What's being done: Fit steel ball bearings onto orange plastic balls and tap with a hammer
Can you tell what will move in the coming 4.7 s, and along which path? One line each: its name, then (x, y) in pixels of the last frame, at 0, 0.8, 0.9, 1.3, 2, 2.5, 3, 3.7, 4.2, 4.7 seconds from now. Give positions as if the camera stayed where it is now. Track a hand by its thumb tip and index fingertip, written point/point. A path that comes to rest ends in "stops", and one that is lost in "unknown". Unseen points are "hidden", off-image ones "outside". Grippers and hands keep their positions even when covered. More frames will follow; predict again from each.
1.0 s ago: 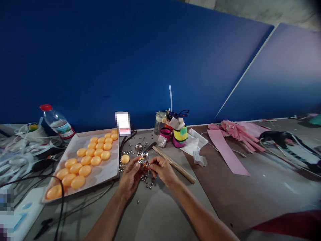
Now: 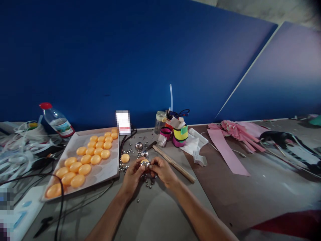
orange plastic ball with steel studs: (145, 163) (139, 159) (139, 159) (140, 159) (143, 162) (143, 163) (145, 163) (138, 159) (140, 160) (141, 160)
left hand: (145, 166)/(144, 159) (137, 161)/(137, 156) (137, 161)/(137, 156) (138, 161)/(137, 157) (141, 163)/(142, 159) (143, 164)/(143, 160) (144, 164)/(142, 159) (137, 161)/(136, 156) (140, 162)/(138, 156) (141, 163)/(140, 157)
right hand: (148, 166)/(152, 166) (159, 168)/(154, 169) (158, 169)/(154, 170) (152, 166)/(153, 166) (148, 167)/(149, 166) (148, 166)/(151, 166) (151, 164)/(152, 164) (159, 171)/(155, 174) (150, 166)/(149, 165) (153, 162)/(152, 161)

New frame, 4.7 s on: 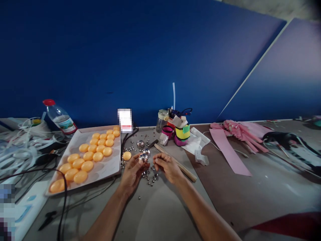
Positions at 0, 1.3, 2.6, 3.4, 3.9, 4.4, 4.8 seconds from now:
orange plastic ball with steel studs: (143, 157) (147, 161) (136, 157) (131, 157) stops
wooden-handled hammer: (174, 160) (174, 160) (166, 149) (157, 158) (155, 161) (153, 162) (158, 159)
left hand: (143, 160)/(142, 155) (148, 164)/(147, 158) (133, 156)/(136, 150) (126, 154)/(131, 154) (125, 153)/(131, 154) (125, 154)/(133, 155) (123, 154)/(133, 157)
right hand: (154, 160)/(154, 159) (151, 165)/(155, 164) (168, 152)/(164, 151) (159, 161)/(155, 161) stops

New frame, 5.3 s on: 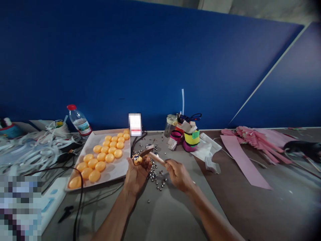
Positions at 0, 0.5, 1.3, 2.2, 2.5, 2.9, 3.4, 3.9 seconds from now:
orange plastic ball with steel studs: (137, 161) (136, 160) (138, 160) (139, 157) (139, 154) (138, 156) (137, 156) (141, 159)
wooden-handled hammer: (166, 164) (163, 167) (164, 166) (171, 157) (170, 158) (165, 162) (166, 162) (176, 153)
left hand: (129, 157)/(142, 154) (131, 156)/(143, 153) (134, 155)/(143, 155) (133, 155)/(141, 156) (136, 155)/(140, 154) (136, 155)/(140, 157) (133, 154)/(141, 159) (139, 157)/(143, 154)
right hand: (166, 165)/(163, 167) (165, 165)/(164, 170) (166, 165)/(164, 168) (172, 159)/(170, 164) (171, 158)/(171, 167) (165, 162)/(166, 170) (165, 164)/(163, 169) (178, 154)/(176, 154)

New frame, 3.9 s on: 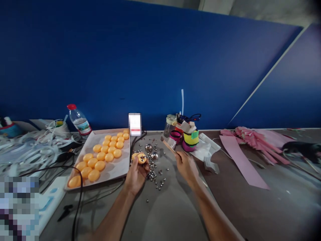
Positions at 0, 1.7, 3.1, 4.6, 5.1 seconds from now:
orange plastic ball with steel studs: (141, 159) (145, 158) (154, 163) (147, 159) (149, 160)
wooden-handled hammer: (176, 154) (182, 164) stops
left hand: (139, 157)/(143, 154) (143, 159)/(145, 157) (153, 164)/(154, 163) (145, 158)/(149, 160) (147, 159)/(150, 161)

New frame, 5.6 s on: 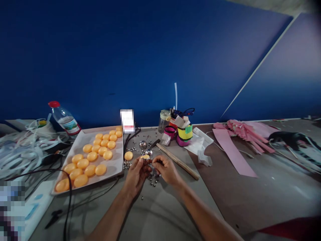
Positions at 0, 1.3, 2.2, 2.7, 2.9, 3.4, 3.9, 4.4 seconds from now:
left hand: (144, 159)/(145, 159) (144, 159)/(147, 161) (138, 157)/(144, 158) (137, 157)/(142, 157) (138, 157)/(141, 158) (138, 157)/(141, 157) (140, 158)/(141, 150) (140, 159)/(142, 152)
right hand: (153, 164)/(153, 164) (158, 158)/(156, 158) (160, 169)/(156, 170) (154, 168)/(151, 169) (151, 171)/(149, 170) (156, 167)/(152, 168) (156, 165)/(154, 168) (154, 163)/(153, 167)

